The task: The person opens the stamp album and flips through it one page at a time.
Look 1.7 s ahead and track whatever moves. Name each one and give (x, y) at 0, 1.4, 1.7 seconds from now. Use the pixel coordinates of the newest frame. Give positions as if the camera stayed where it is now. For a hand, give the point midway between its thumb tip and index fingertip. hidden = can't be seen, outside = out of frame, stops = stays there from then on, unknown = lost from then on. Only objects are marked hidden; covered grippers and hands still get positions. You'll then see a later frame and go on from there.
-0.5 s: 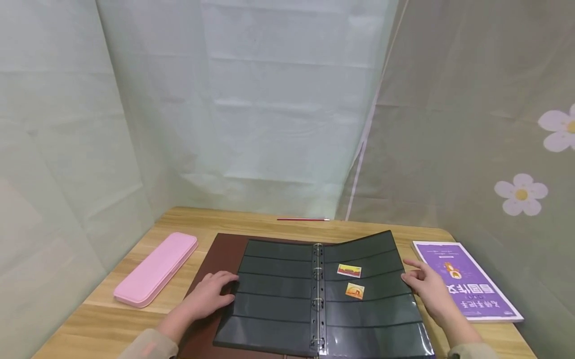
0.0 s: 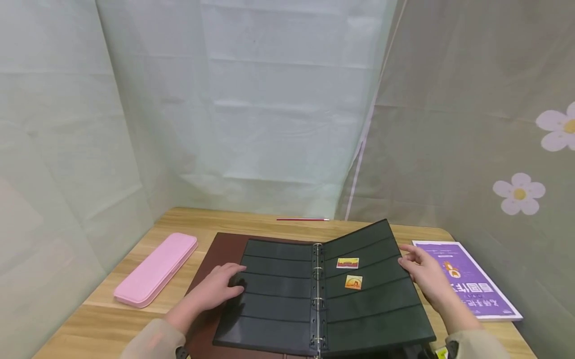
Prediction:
black album page with red-yellow stamps: (369, 286) (356, 271) (352, 268)
left hand: (234, 279) (260, 266) (267, 262)
right hand: (390, 251) (356, 221) (350, 216)

